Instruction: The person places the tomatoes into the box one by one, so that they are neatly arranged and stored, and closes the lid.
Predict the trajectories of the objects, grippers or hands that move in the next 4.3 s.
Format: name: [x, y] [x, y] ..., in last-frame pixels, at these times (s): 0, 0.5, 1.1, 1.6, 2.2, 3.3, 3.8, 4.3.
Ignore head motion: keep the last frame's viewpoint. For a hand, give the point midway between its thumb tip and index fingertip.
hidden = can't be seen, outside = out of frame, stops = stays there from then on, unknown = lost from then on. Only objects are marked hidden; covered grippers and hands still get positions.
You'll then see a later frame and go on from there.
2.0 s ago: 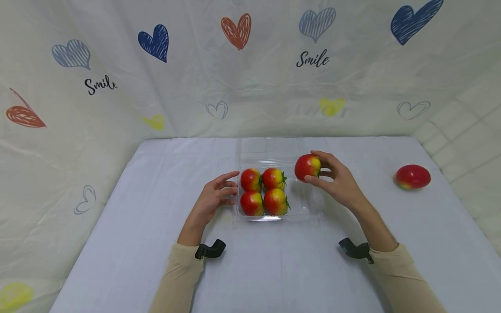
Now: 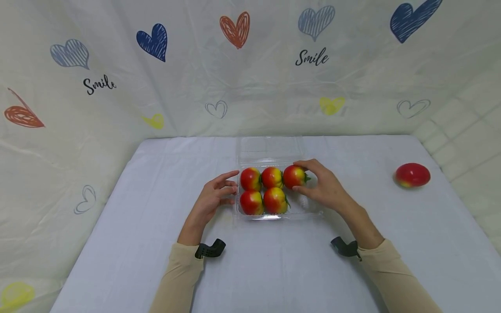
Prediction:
right hand: [301, 177] [301, 178] [301, 179] [301, 178] [301, 179] [312, 174] [322, 170] [332, 168]

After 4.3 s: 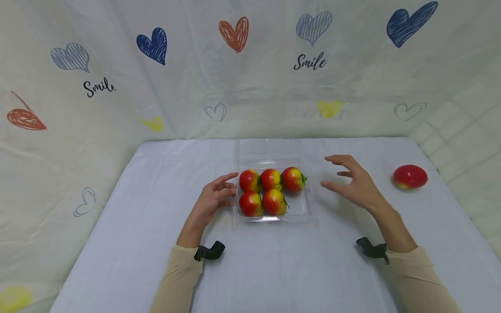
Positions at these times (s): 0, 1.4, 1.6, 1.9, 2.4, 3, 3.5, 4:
right hand: [330, 171] [376, 163] [383, 164] [391, 163] [406, 163] [419, 164] [424, 166] [428, 172]

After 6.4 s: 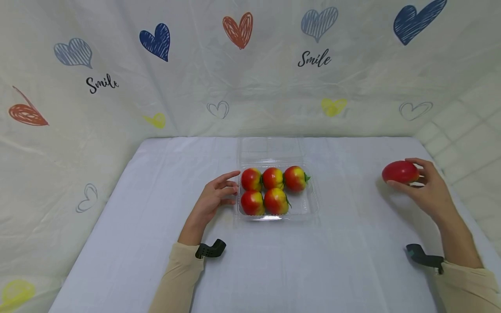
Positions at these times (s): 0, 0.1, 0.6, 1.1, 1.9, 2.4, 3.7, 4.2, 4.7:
red and yellow tomato: [401, 172] [400, 172] [396, 169] [386, 173] [373, 170] [364, 170] [343, 171] [334, 175] [331, 176]
right hand: [407, 169] [406, 168] [397, 165] [386, 170] [376, 165] [366, 170] [349, 169] [343, 173] [338, 175]

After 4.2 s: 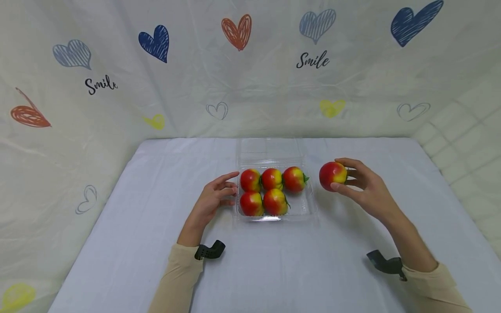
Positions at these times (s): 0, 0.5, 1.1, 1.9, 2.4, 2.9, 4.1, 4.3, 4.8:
red and yellow tomato: [333, 176] [329, 177] [322, 179] [312, 187] [306, 190] [301, 194] [298, 199] stops
right hand: [341, 174] [337, 175] [330, 178] [320, 185] [314, 188] [308, 193] [305, 199] stops

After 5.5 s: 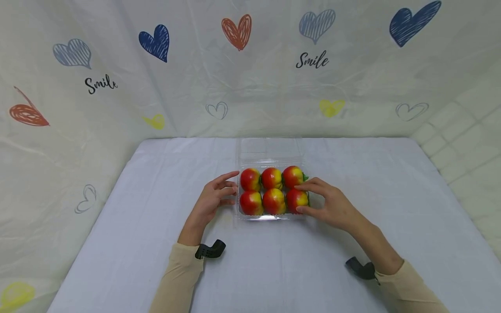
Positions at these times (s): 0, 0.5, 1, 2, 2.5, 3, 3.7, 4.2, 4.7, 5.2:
clear plastic box with hinged lid: [273, 181] [273, 181] [273, 181] [273, 181] [273, 181] [273, 181] [274, 179] [275, 173] stops
left hand: [244, 180] [244, 180] [243, 180] [241, 162] [242, 159] [244, 158] [244, 156] [244, 155] stops
right hand: [303, 201] [303, 200] [309, 187] [320, 161] [318, 156] [315, 156] [315, 155] [316, 154] stops

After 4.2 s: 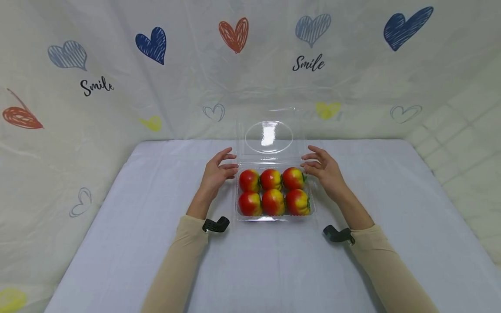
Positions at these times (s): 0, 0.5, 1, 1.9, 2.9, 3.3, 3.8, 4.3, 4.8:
clear plastic box with hinged lid: [272, 175] [273, 172] [273, 172] [273, 170] [273, 169] [273, 169] [274, 171] [274, 165] [274, 164]
left hand: [241, 157] [242, 155] [242, 154] [242, 147] [240, 130] [240, 130] [239, 127] [240, 135] [240, 145]
right hand: [313, 155] [314, 156] [315, 154] [315, 154] [315, 150] [320, 136] [326, 128] [327, 134] [329, 143]

